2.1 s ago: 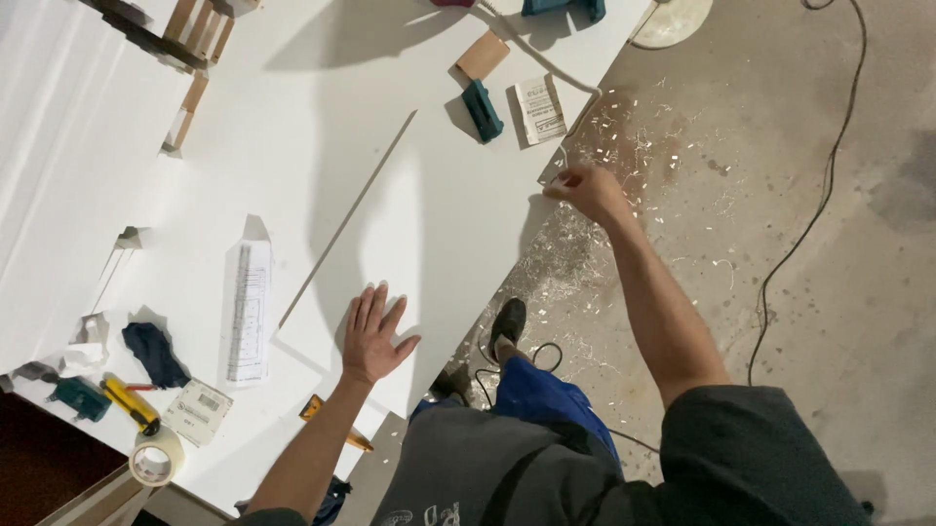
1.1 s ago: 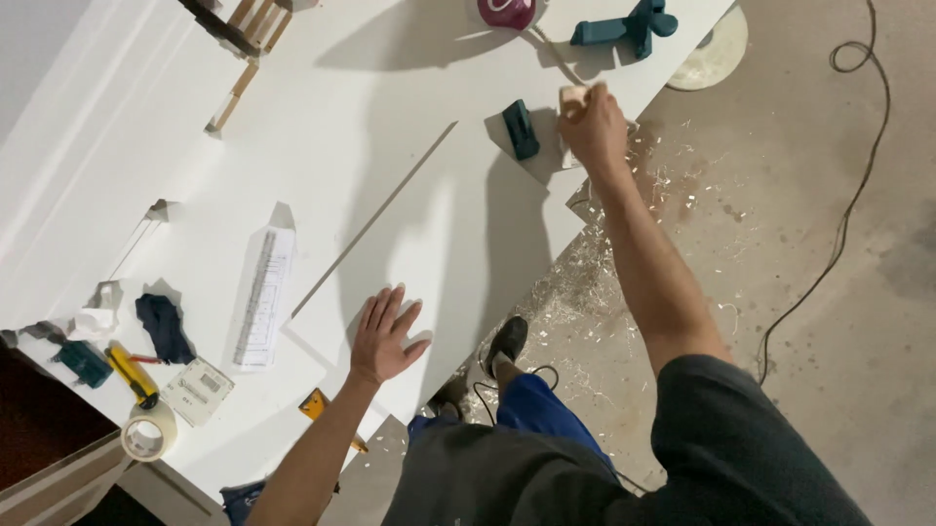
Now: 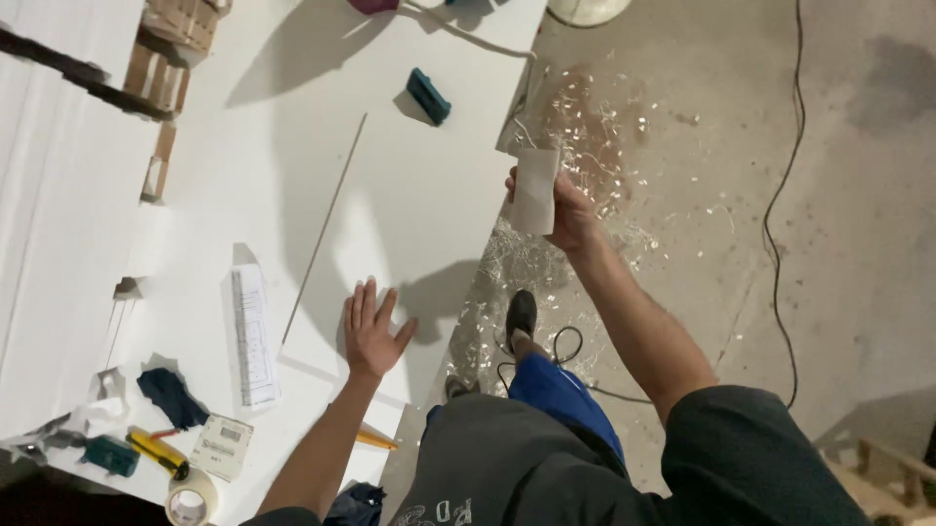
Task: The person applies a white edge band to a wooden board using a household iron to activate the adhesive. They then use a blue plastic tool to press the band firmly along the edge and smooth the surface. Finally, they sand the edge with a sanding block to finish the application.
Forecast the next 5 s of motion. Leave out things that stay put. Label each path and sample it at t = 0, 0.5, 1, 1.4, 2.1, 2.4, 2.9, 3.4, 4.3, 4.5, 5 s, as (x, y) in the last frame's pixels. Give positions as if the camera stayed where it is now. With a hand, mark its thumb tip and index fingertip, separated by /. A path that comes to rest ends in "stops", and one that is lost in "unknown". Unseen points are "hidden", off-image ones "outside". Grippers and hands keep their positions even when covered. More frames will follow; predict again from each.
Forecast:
wooden sanding block with sandpaper: (535, 191) (464, 350) (443, 365) (472, 278) (422, 399) (443, 346) (462, 281) (497, 175) (453, 299) (434, 356) (379, 420)
right hand: (554, 172)/(522, 160) (464, 372)/(474, 350) (435, 383)/(443, 372) (462, 304)/(468, 294) (423, 417)/(425, 408) (441, 360)/(443, 347) (463, 288)/(461, 283) (493, 197)/(491, 187) (446, 323)/(450, 313) (431, 378)/(433, 367) (380, 447)/(378, 435)

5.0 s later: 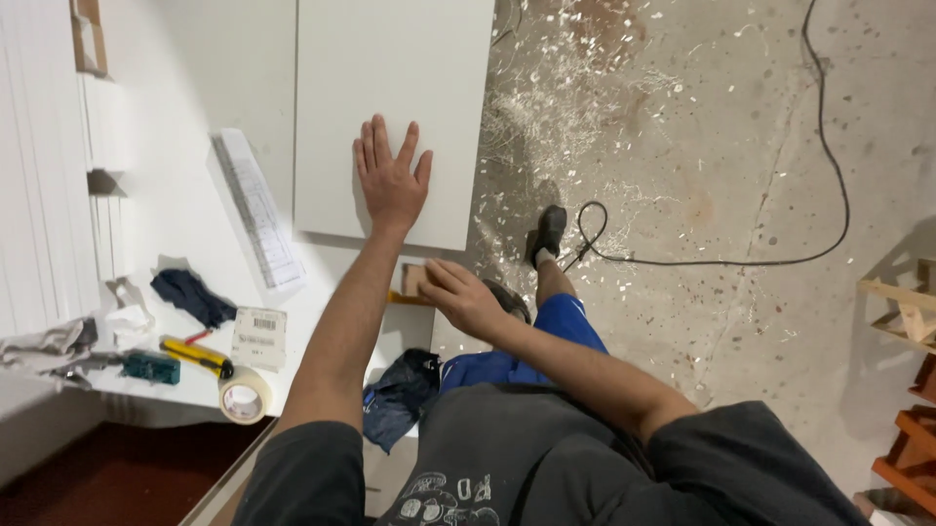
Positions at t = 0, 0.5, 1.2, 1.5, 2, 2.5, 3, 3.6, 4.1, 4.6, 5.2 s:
wooden sanding block with sandpaper: (417, 279) (417, 267) (417, 267) (417, 267) (417, 267) (417, 267) (417, 267) (417, 267) (417, 267) (417, 271) (511, 240)
yellow-orange scraper: (396, 297) (419, 291) (452, 282) (454, 277) (467, 200) (488, 68) outside (464, 210) (431, 266) (404, 312) (404, 312)
right hand: (424, 296)/(419, 284) (399, 312)/(404, 306) (449, 283)/(443, 284) (449, 277)/(442, 278) (465, 199)/(459, 202) (489, 65)/(481, 76) outside (484, 210)/(461, 192) (394, 318)/(390, 306) (406, 290)/(397, 270) (517, 230)/(511, 213)

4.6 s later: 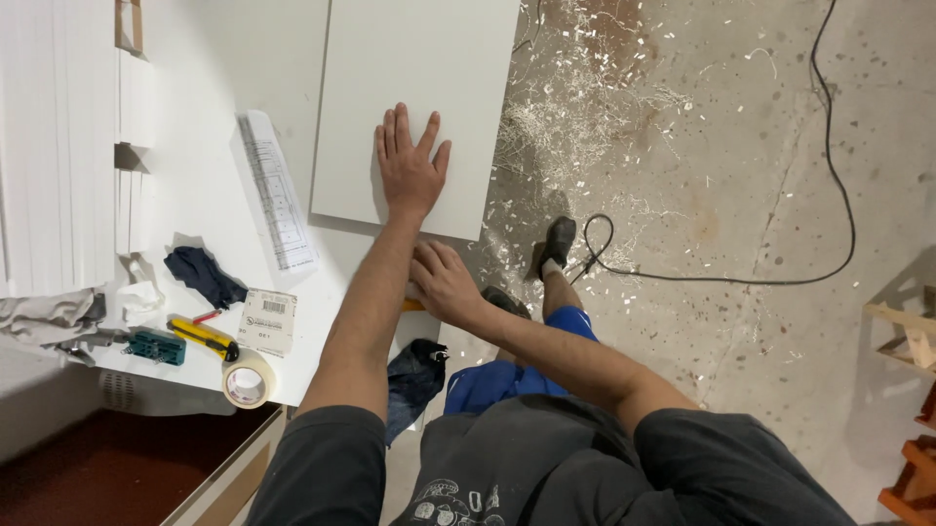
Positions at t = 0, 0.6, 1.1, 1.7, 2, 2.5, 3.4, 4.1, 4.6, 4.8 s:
wooden sanding block with sandpaper: (424, 263) (521, 233) (482, 205) (498, 104) (480, 211) (500, 94) outside (489, 129) (476, 219) (484, 163)
right hand: (412, 280)/(405, 259) (528, 221)/(522, 205) (484, 216)/(489, 194) (492, 138)/(495, 119) (484, 212)/(483, 194) (500, 101)/(503, 76) outside (492, 158)/(491, 138) (480, 232)/(477, 216) (486, 179)/(485, 163)

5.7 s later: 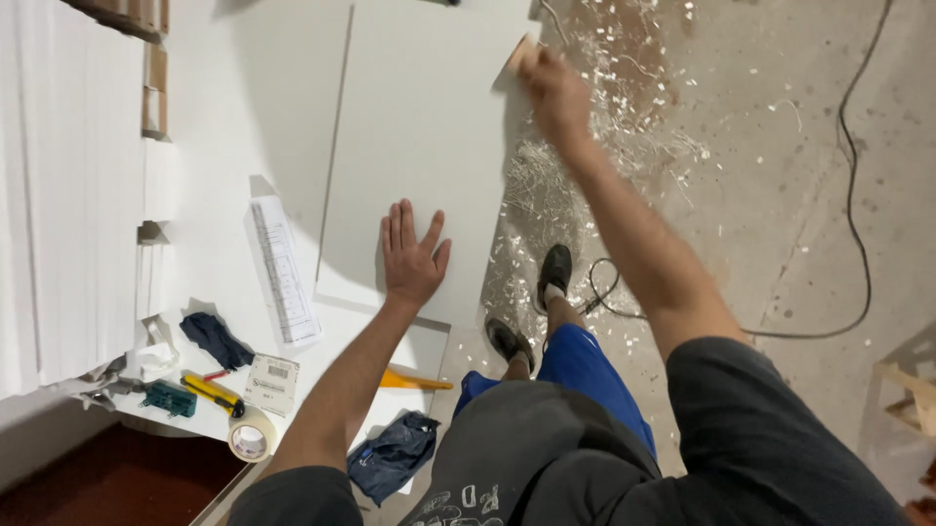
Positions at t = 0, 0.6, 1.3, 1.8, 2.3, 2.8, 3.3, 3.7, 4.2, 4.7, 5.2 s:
white rectangular board: (424, 164) (424, 164) (424, 164) (424, 164) (424, 164) (424, 164) (424, 164) (424, 164) (424, 164) (420, 166) (453, 40)
wooden sanding block with sandpaper: (524, 57) (427, 361) stops
left hand: (448, 239)/(441, 212) (443, 233)/(439, 211) (430, 227)/(427, 204) (433, 225)/(430, 202) (432, 231)/(427, 207) (433, 232)/(429, 211) (435, 230)/(429, 209) (435, 228)/(431, 207) (433, 226)/(430, 203) (375, 178)/(330, 168) (339, 127)/(303, 120)
right hand: (525, 69)/(517, 74) (430, 375)/(423, 366) (450, 206)/(459, 158) outside (461, 248)/(476, 240) (496, 321)/(501, 329) (479, 281)/(482, 273) (499, 186)/(503, 183) (533, 37)/(536, 51) (487, 177)/(494, 187) (509, 152)/(539, 138)

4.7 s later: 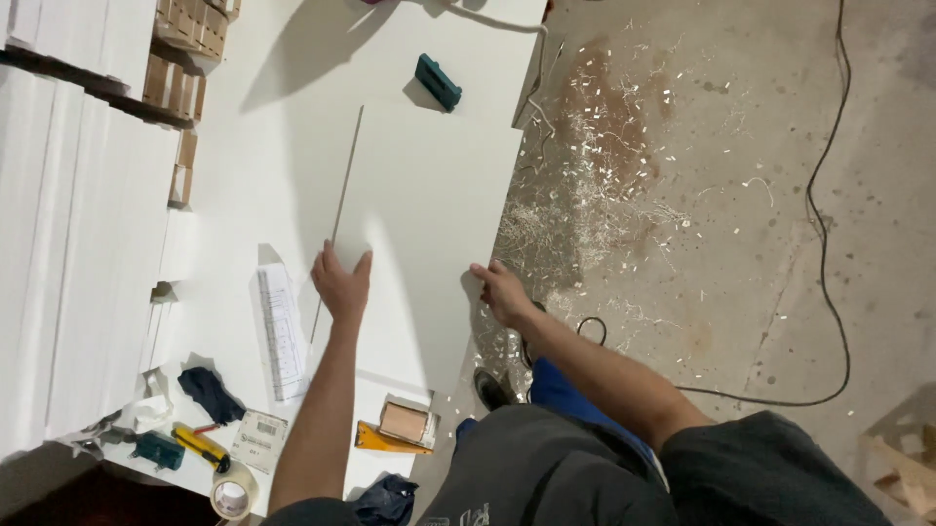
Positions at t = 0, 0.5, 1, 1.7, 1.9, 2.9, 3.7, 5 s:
white rectangular board: (412, 245) (439, 165) (466, 287) (432, 272) (435, 259) (424, 240) stops
teal plastic edge trimmer: (437, 82) (437, 82) (437, 82) (437, 82) (437, 82) (437, 82) (437, 82) (476, 402)
left hand: (371, 257)/(331, 246) (340, 233)/(310, 226) (306, 341)/(289, 296) (370, 288)/(358, 260) (368, 272)/(354, 245) (389, 246)/(358, 230) (387, 246)/(356, 229) (399, 246)/(361, 232)
right hand: (470, 263)/(477, 270) (481, 263)/(508, 248) (604, 374)/(684, 303) (509, 261)/(508, 267) (503, 254)/(500, 259) (492, 241)/(505, 246) (495, 222)/(514, 224) (480, 396)/(486, 377)

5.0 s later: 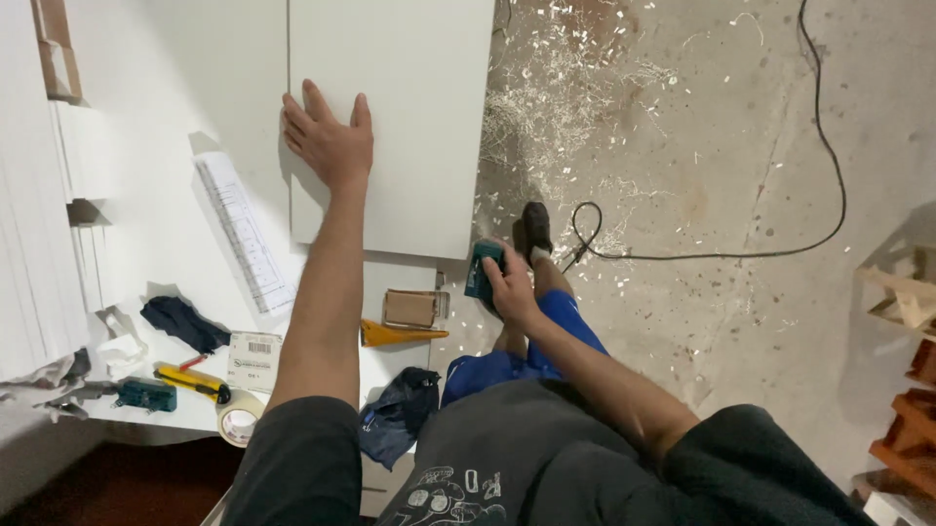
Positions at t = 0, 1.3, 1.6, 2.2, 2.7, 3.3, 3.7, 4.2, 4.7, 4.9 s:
wooden sanding block with sandpaper: (412, 308) (412, 308) (412, 308) (412, 308) (412, 308) (412, 308) (399, 312) (396, 312) (490, 225) (466, 234)
teal plastic edge trimmer: (484, 270) (497, 21) outside outside outside hidden hidden hidden hidden hidden
left hand: (358, 98)/(306, 85) (371, 102)/(310, 73) (367, 97)/(304, 59) (365, 97)/(312, 65) (364, 100)/(314, 72) (366, 105)/(314, 85) stops
right hand: (488, 260)/(490, 240) outside outside outside outside (446, 289)/(446, 272) (402, 336)/(405, 311) (407, 324)/(403, 316) (494, 245)/(493, 224) (468, 260)/(473, 238)

